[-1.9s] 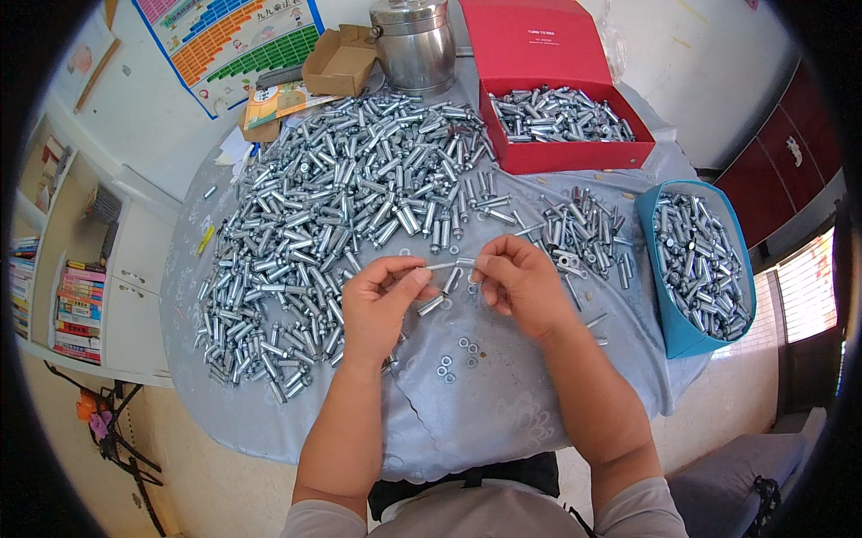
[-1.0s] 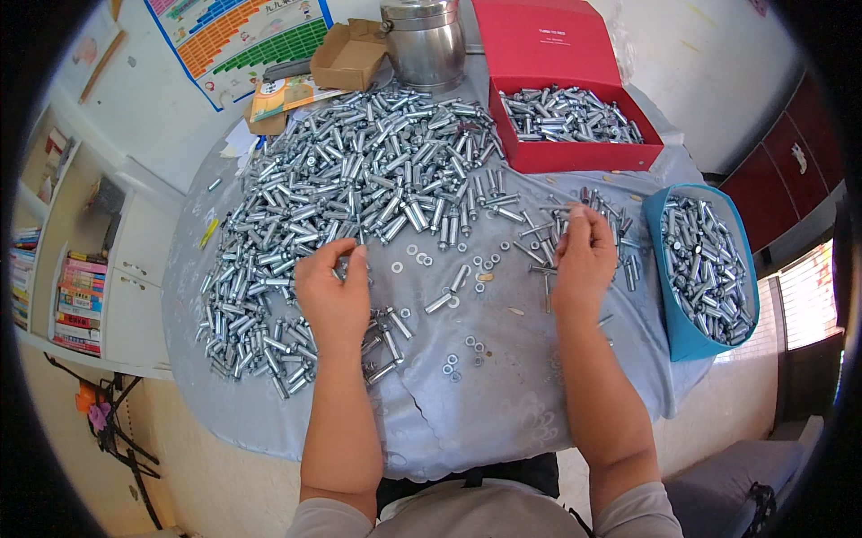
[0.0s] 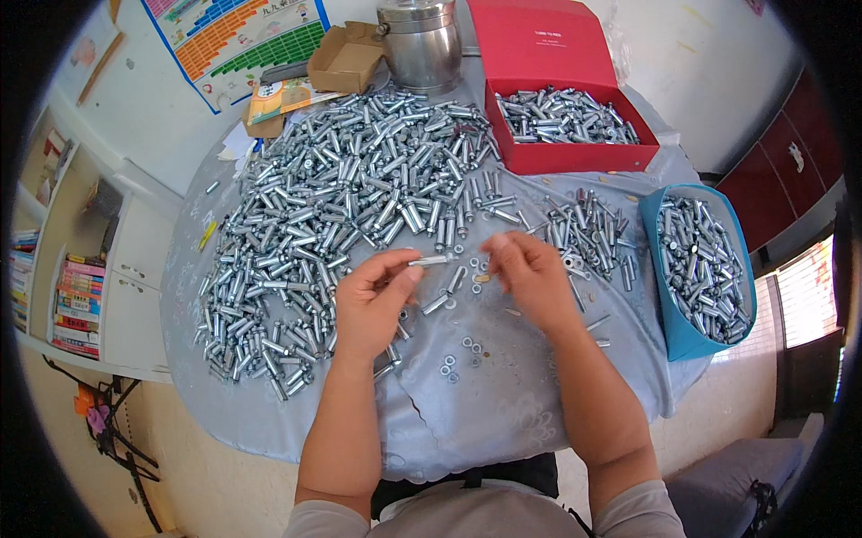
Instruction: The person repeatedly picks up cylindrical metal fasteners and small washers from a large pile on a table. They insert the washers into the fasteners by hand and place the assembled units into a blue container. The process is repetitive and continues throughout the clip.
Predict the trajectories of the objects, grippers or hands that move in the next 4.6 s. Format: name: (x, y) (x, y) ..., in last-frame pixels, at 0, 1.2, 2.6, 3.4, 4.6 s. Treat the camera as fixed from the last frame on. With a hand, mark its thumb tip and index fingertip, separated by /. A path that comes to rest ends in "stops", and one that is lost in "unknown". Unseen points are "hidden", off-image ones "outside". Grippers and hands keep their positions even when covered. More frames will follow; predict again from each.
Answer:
silver expansion bolt: (430, 261) (448, 269) (449, 272) (445, 273) (437, 259)
left hand: (413, 273)/(414, 257) (427, 271)/(432, 266) (427, 271)/(433, 266) (418, 260)/(428, 292) (420, 272)/(420, 254)
right hand: (498, 242)/(489, 256) (466, 276)/(464, 257) (467, 281)/(465, 270) (471, 280)/(472, 261) (488, 259)/(482, 262)

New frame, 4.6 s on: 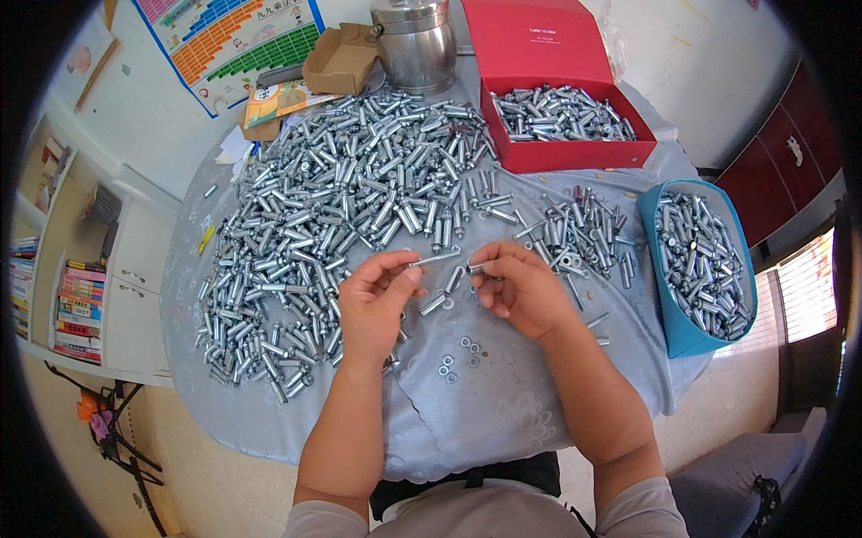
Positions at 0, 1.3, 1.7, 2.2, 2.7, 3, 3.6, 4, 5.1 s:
silver expansion bolt: hidden (357, 256) (448, 276) stops
left hand: (416, 273)/(417, 255) (344, 257)/(336, 240) (433, 285)/(431, 271) (424, 276)/(430, 267) (423, 273)/(430, 266) (423, 272)/(428, 264) (425, 273)/(429, 265) (419, 268)/(427, 265) (432, 280)/(434, 267)
right hand: (485, 259)/(479, 261) (552, 216)/(554, 206) (466, 264)/(467, 285) (462, 285)/(456, 267) (467, 267)/(462, 256) (465, 274)/(461, 260) (471, 267)/(464, 266) (470, 270)/(463, 262) (472, 269)/(464, 274)

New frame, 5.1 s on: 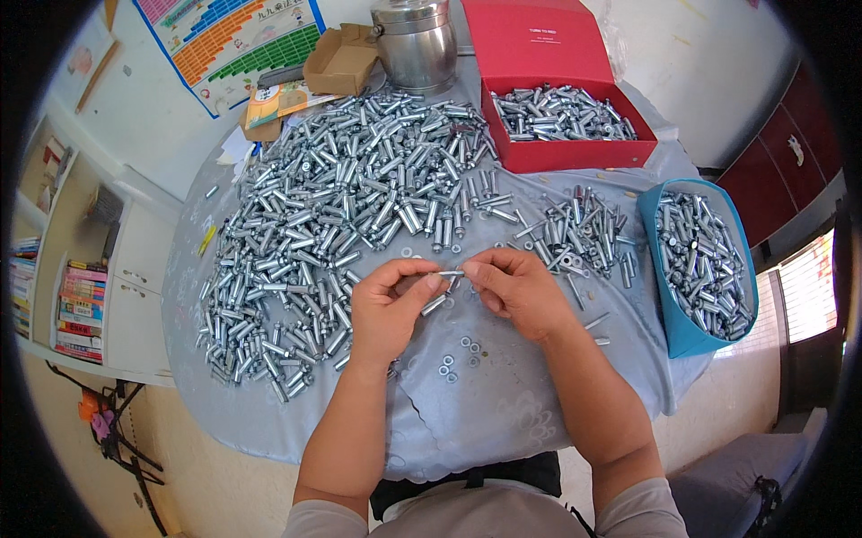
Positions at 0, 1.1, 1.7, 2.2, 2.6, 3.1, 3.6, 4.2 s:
silver expansion bolt: hidden (349, 282) (401, 258) (448, 273) stops
left hand: (433, 279)/(435, 267) (365, 289)/(338, 272) (385, 264)/(395, 252) (430, 279)/(438, 268) (422, 274)/(433, 265) (421, 271)/(433, 264) stops
right hand: (473, 268)/(464, 274) (582, 216)/(590, 197) (497, 238)/(486, 249) (469, 262)/(465, 279) (465, 263)/(460, 262) (462, 277)/(457, 264) (462, 279)/(458, 262) (465, 272)/(460, 265)

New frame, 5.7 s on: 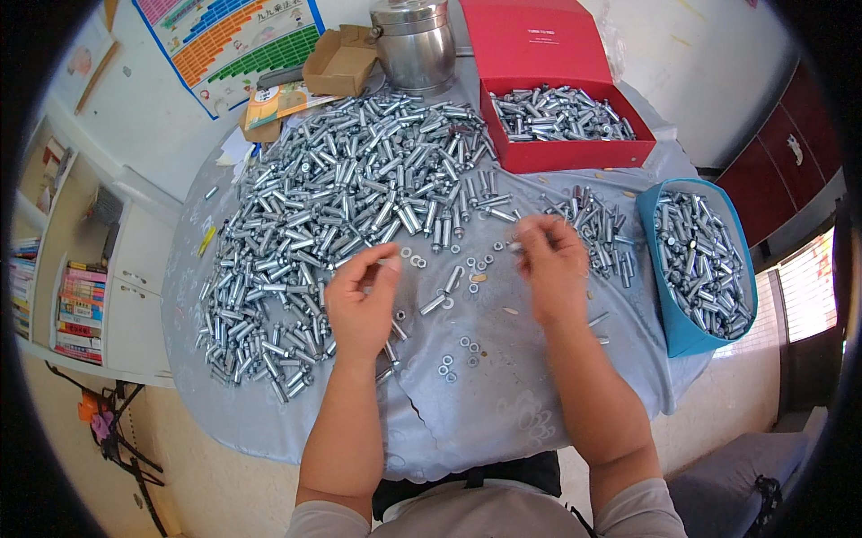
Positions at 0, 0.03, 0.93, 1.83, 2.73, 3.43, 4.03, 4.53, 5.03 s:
silver expansion bolt: hidden hidden (341, 284) (442, 284) (446, 272) stops
left hand: (389, 261)/(387, 245) (378, 259)/(376, 244) (359, 291)/(330, 271) (431, 294)/(434, 273) (429, 287)/(434, 270) (428, 273)/(433, 266) stops
right hand: (525, 228)/(524, 228) (540, 220)/(539, 220) (521, 235)/(523, 222) (452, 286)/(454, 285) (470, 261)/(470, 273) (471, 263)/(466, 264) (467, 273)/(461, 257) stops

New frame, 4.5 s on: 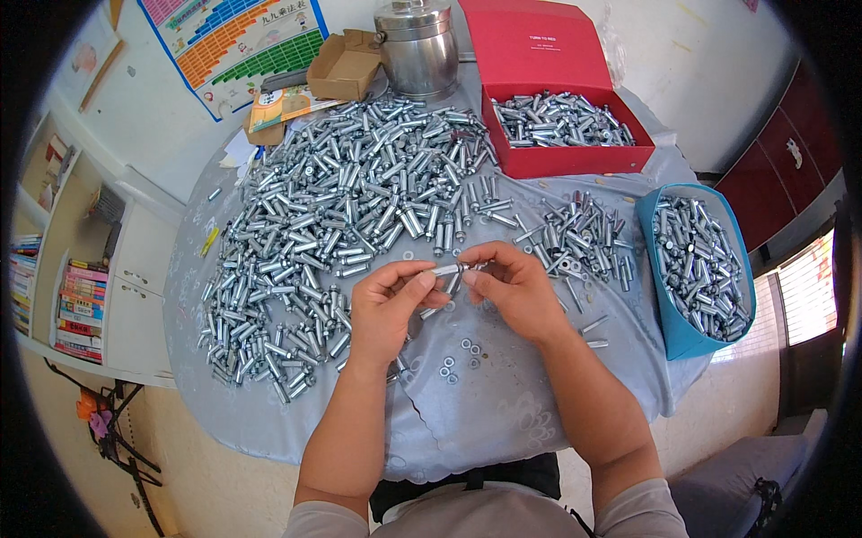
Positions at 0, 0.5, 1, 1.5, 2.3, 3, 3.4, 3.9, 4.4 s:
silver expansion bolt: hidden hidden hidden hidden hidden hidden hidden (347, 274) (357, 245)
left hand: (426, 276)/(433, 266) (426, 275)/(433, 264) (429, 278)/(434, 265) (420, 268)/(430, 274) (415, 264)/(426, 292) (418, 273)/(417, 263) (415, 271)/(417, 260) (350, 279)/(346, 267) (357, 254)/(352, 235)
right hand: (468, 276)/(463, 262) (469, 272)/(463, 262) (471, 269)/(463, 261) (469, 280)/(463, 261) (472, 272)/(470, 259) (494, 248)/(485, 260) (502, 243)/(495, 250) (589, 219)/(592, 208) (528, 234)/(531, 216)

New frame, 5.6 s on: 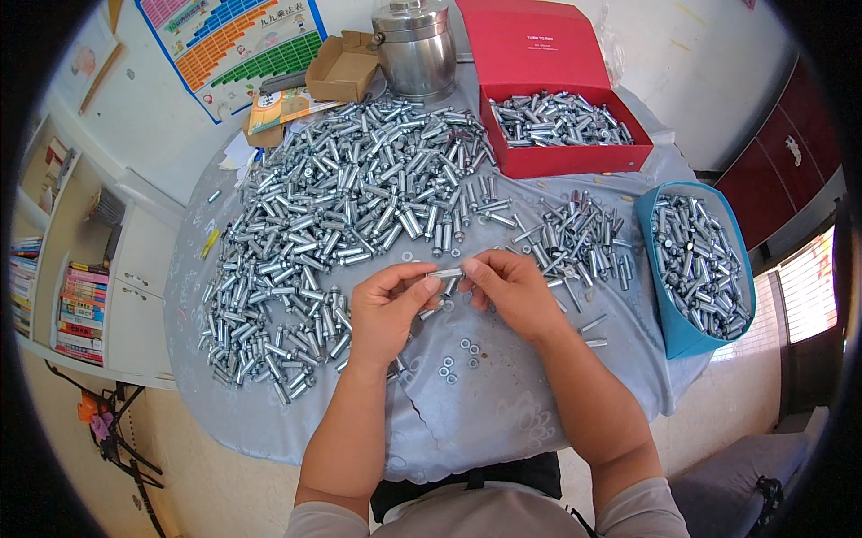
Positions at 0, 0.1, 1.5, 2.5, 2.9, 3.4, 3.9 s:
silver expansion bolt: hidden hidden hidden hidden hidden (359, 271) (421, 266)
left hand: (432, 282)/(433, 268) (431, 282)/(432, 266) (426, 278)/(430, 266) (418, 276)/(418, 264) (400, 268)/(397, 256) (361, 277)/(356, 263) (409, 275)/(410, 254)
right hand: (466, 277)/(462, 271) (467, 269)/(461, 264) (472, 259)/(465, 258) (500, 242)/(492, 258) (515, 233)/(505, 242) (589, 215)/(592, 205) (476, 262)/(473, 271)

